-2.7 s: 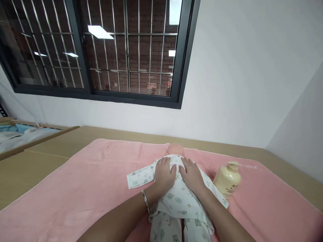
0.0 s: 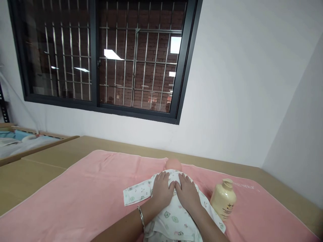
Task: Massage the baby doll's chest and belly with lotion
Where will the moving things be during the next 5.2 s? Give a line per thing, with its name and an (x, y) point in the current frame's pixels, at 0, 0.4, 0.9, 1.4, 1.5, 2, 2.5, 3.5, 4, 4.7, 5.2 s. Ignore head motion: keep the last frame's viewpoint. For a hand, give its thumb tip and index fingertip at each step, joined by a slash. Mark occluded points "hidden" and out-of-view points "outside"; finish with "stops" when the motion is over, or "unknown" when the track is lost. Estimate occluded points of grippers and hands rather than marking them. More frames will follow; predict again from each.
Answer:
left hand: (171, 180)/(171, 174) (171, 181)/(170, 173) (171, 181)/(170, 173) (171, 181)/(170, 174) (171, 181)/(170, 174) (171, 181)/(169, 174) (171, 181)/(170, 173) (169, 181)/(171, 180) (170, 180)/(171, 181) (171, 180)/(171, 178) (171, 180)/(171, 173)
right hand: (178, 181)/(178, 174) (178, 181)/(178, 175) (177, 182)/(178, 175) (178, 181)/(178, 175) (178, 181)/(178, 175) (178, 182)/(178, 175) (177, 182)/(177, 175) (177, 181)/(178, 181) (177, 180)/(179, 184) (179, 180)/(179, 182) (179, 180)/(177, 178)

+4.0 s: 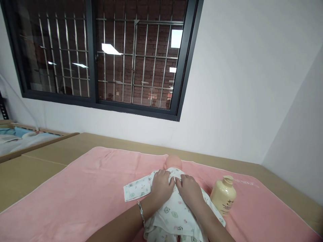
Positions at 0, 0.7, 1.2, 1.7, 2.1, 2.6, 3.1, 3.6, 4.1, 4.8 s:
left hand: (171, 176)/(171, 177) (171, 177)/(171, 174) (172, 176)/(172, 170) (172, 176)/(173, 170) (172, 176)/(172, 169) (172, 176)/(172, 169) (172, 176)/(171, 169) (170, 176)/(171, 178) (170, 176)/(172, 173) (170, 176)/(171, 170)
right hand: (178, 177)/(179, 180) (179, 176)/(180, 179) (179, 176)/(177, 174) (179, 177)/(176, 175) (180, 176)/(177, 172) (180, 176)/(178, 172) (180, 176)/(179, 171) (179, 178)/(179, 181) (180, 177)/(179, 177) (180, 177)/(180, 170)

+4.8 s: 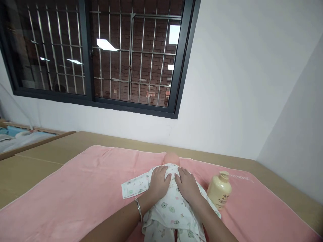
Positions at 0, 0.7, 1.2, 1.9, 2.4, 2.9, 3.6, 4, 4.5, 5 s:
left hand: (168, 173)/(169, 167) (165, 173)/(166, 163) (169, 170)/(166, 161) (199, 164)/(211, 172) (187, 168)/(203, 175) unknown
right hand: (177, 174)/(178, 168) (170, 177)/(170, 167) (180, 171)/(178, 159) (227, 183)/(215, 173) (198, 175)/(192, 156) (177, 197)/(171, 164) (176, 178)/(173, 160) (172, 175)/(174, 168) (169, 178)/(165, 168) (172, 173)/(172, 168)

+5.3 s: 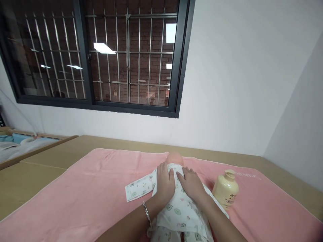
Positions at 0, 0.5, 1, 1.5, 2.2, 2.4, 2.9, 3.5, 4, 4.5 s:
left hand: (170, 169)/(169, 162) (174, 173)/(171, 168) (173, 173)/(172, 169) (173, 174)/(174, 171) (173, 174)/(172, 168) (173, 174)/(172, 168) (174, 174)/(173, 167) (174, 174)/(173, 169) (173, 175)/(173, 170) (173, 175)/(172, 167)

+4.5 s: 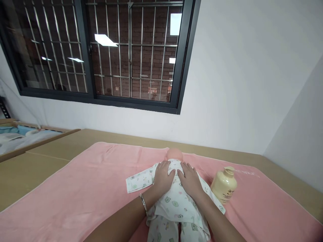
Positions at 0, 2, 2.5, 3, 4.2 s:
left hand: (173, 169)/(172, 162) (175, 167)/(170, 161) (174, 168)/(171, 161) (167, 165)/(167, 155) (171, 155)/(178, 157)

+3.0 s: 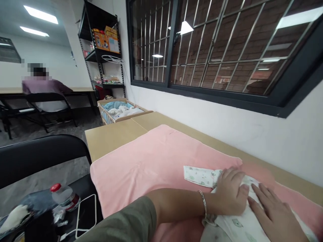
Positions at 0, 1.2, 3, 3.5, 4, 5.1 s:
left hand: (247, 187)/(247, 173) (262, 179)/(274, 187) (304, 176)/outside (248, 186)/(248, 182) (250, 193)/(251, 192) (252, 194)/(249, 184)
right hand: (253, 199)/(251, 187) outside unknown

